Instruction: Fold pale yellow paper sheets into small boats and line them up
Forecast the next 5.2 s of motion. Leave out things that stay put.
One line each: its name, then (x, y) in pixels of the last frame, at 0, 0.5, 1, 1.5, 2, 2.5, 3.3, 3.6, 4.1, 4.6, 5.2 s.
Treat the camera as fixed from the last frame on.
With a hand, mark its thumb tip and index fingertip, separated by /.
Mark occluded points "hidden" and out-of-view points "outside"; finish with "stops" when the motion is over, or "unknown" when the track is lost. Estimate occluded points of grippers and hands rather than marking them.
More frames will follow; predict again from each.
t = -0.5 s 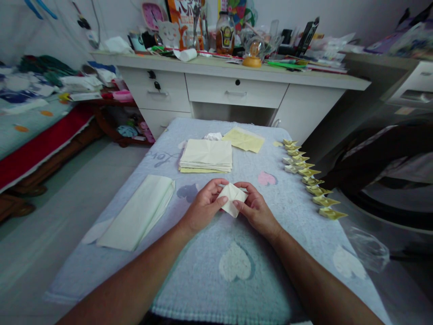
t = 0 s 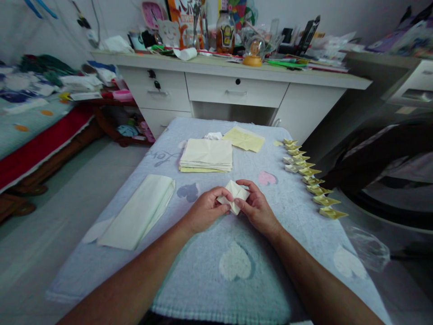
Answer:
pale yellow folded paper: (236, 195) (235, 194) (234, 197) (233, 196) (233, 197) (234, 197) (229, 193) (229, 194) (231, 200) (234, 214) (236, 212)
left hand: (231, 208)/(231, 202) (228, 206)/(229, 203) (226, 208)/(229, 208) (224, 207)/(229, 208) (226, 209)/(230, 211) (228, 211)/(231, 213) (230, 203)/(222, 174) (231, 202)/(222, 175) (225, 190)/(231, 191) (233, 203)/(233, 208) (232, 205)/(231, 206)
right hand: (235, 200)/(237, 184) (233, 206)/(237, 181) (232, 207)/(237, 180) (232, 209)/(235, 183) (230, 209)/(233, 183) (231, 210)/(233, 183) (233, 206)/(236, 182) (237, 203)/(235, 183) (237, 200)/(233, 201) (236, 203)/(238, 204) (235, 201)/(240, 202)

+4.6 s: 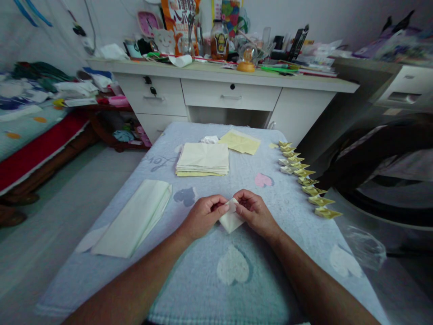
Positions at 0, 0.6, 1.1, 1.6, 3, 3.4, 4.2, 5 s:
pale yellow folded paper: (231, 217) (233, 215) (233, 216) (232, 216) (229, 214) (232, 213) (235, 215) (229, 203)
left hand: (230, 206)/(230, 211) (228, 208)/(227, 209) (231, 208)/(230, 210) (228, 202)/(231, 199) (233, 210)/(223, 216) (227, 206)/(223, 211) (231, 209)/(225, 214) (228, 207)/(223, 204)

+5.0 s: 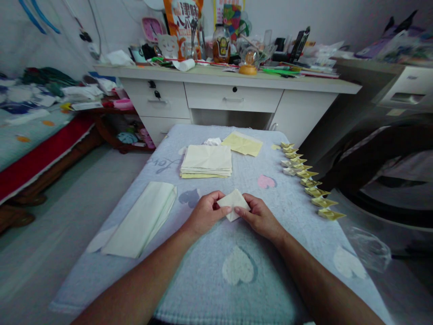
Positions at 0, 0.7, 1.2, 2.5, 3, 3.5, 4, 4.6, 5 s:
pale yellow folded paper: (233, 204) (233, 203) (229, 204) (227, 208) stops
left hand: (232, 208)/(227, 205) (221, 205)/(224, 203) (223, 214)/(226, 208) (221, 209)/(225, 210) (217, 211)/(219, 214) (217, 211)/(218, 213) (219, 209)/(217, 212) (217, 205)/(215, 210) (217, 206)/(214, 210)
right hand: (235, 209)/(235, 208) (247, 209)/(242, 200) (243, 214)/(235, 204) (234, 213)/(226, 205) (236, 213)/(223, 206) (236, 211)/(230, 208) (237, 208)/(238, 209) (236, 203)/(238, 207) (236, 203)/(239, 206)

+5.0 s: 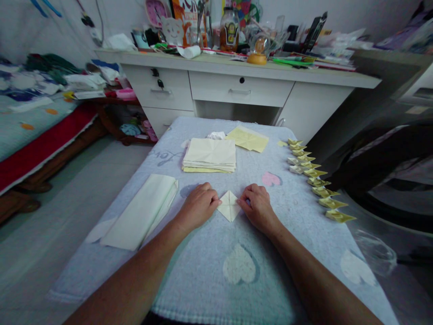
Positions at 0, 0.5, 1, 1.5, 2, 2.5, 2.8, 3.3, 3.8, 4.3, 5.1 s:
left hand: (219, 202)/(216, 206) (218, 200)/(216, 206) (216, 200)/(216, 207) (215, 200)/(212, 205) (224, 199)/(235, 197) (223, 202)/(233, 197) (223, 201)/(233, 198) (221, 201)/(233, 196) (230, 202)/(232, 195) stops
right hand: (239, 200)/(242, 203) (239, 199)/(241, 204) (238, 199)/(241, 204) (238, 199)/(241, 204) (237, 200)/(241, 203) (243, 197)/(245, 202) (237, 199)/(242, 196) (236, 198)/(243, 195) (238, 198)/(243, 194) (241, 198)/(243, 195) (238, 205)/(227, 204)

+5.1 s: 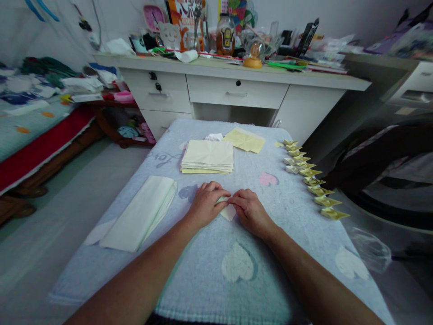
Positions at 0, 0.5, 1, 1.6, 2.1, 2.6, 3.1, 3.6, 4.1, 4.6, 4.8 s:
pale yellow folded paper: (229, 209) (226, 207) (225, 207) (225, 206) (226, 210) (226, 208) (228, 207) (227, 207) (231, 203) (239, 194) (240, 196)
left hand: (226, 203)/(230, 196) (218, 202)/(215, 202) (211, 200)/(213, 200) (213, 205)/(213, 199) (224, 199)/(232, 196) (224, 200)/(233, 194) (224, 200)/(232, 194) (224, 197)/(228, 185) (229, 196)/(226, 201) (233, 198)/(227, 200) (234, 202)/(230, 203)
right hand: (236, 205)/(225, 204) (235, 205)/(226, 205) (234, 205)/(226, 204) (233, 207)/(226, 206) (229, 222)/(224, 208) (237, 225)/(228, 208) (242, 215)/(239, 210) (233, 206)/(236, 201) (237, 202)/(238, 197) (239, 200)/(242, 188) (239, 199)/(242, 203)

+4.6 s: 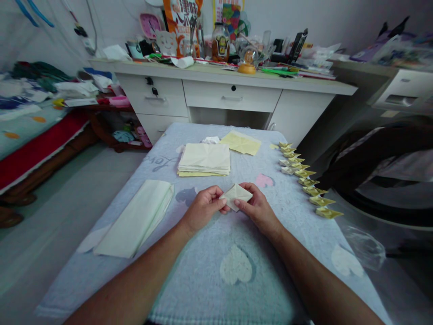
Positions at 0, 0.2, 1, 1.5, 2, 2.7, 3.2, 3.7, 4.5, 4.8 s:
pale yellow folded paper: (235, 196) (237, 197) (230, 207) (228, 210) (229, 208) (228, 206) stops
left hand: (230, 200)/(224, 202) (231, 203)/(227, 205) (220, 209)/(227, 207) (218, 217)/(223, 217) (218, 217)/(219, 219) (223, 209)/(221, 212) (223, 218)/(222, 217) (224, 211)/(219, 216) (220, 208)/(217, 214) (221, 208)/(215, 213)
right hand: (236, 202)/(239, 190) (236, 201)/(239, 205) (235, 207)/(230, 208) (238, 218)/(234, 215) (240, 217)/(235, 215) (234, 207)/(237, 210) (230, 215)/(229, 213) (229, 212)/(230, 208) (231, 205)/(236, 209) (231, 204)/(237, 209)

